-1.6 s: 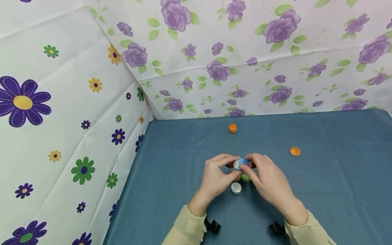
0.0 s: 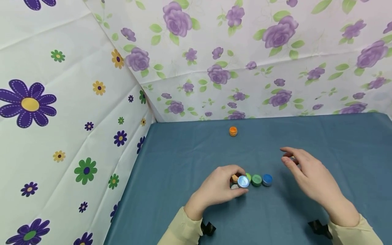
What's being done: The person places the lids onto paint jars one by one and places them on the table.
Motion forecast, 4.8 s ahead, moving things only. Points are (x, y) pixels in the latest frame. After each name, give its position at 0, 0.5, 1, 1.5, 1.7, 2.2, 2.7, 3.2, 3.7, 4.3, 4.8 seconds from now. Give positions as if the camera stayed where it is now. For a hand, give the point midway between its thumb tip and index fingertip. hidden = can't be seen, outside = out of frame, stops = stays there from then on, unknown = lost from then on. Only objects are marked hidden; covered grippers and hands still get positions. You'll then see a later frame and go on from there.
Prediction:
light blue paint jar with lid: (243, 182) (245, 186) (250, 187) (249, 191) stops
orange paint jar: (233, 131) (233, 131) (233, 131) (233, 131) (233, 131) (233, 131) (233, 131) (233, 131) (233, 131) (231, 133) (231, 153)
orange jar lid: (295, 154) (295, 154) (295, 154) (295, 154) (295, 154) (295, 154) (295, 154) (295, 154) (295, 154) (297, 156) (270, 151)
left hand: (244, 183) (247, 190) (251, 188) (250, 192) (248, 194) (248, 193) (227, 152) (225, 136) (230, 131) (230, 133) (231, 152)
right hand: (275, 153) (279, 159) (278, 162) (279, 164) (279, 164) (279, 164) (296, 157) (292, 153) (285, 154) (288, 154) (261, 150)

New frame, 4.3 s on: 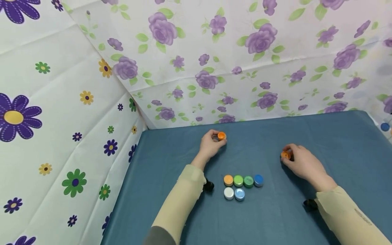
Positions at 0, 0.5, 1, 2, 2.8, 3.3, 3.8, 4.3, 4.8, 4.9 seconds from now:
orange paint jar: (221, 137) (221, 156) (226, 163) (230, 170) (227, 167) (228, 164) (231, 170) stops
orange jar lid: (285, 156) (258, 152) (237, 159) (234, 168) (234, 166) (232, 163) (234, 167) stops
left hand: (221, 137) (222, 155) (226, 161) (232, 169) (229, 165) (227, 163) (234, 169) (230, 166) (231, 168) (232, 169)
right hand: (278, 154) (251, 152) (233, 156) (235, 169) (232, 167) (233, 164) (236, 170) (231, 167) stops

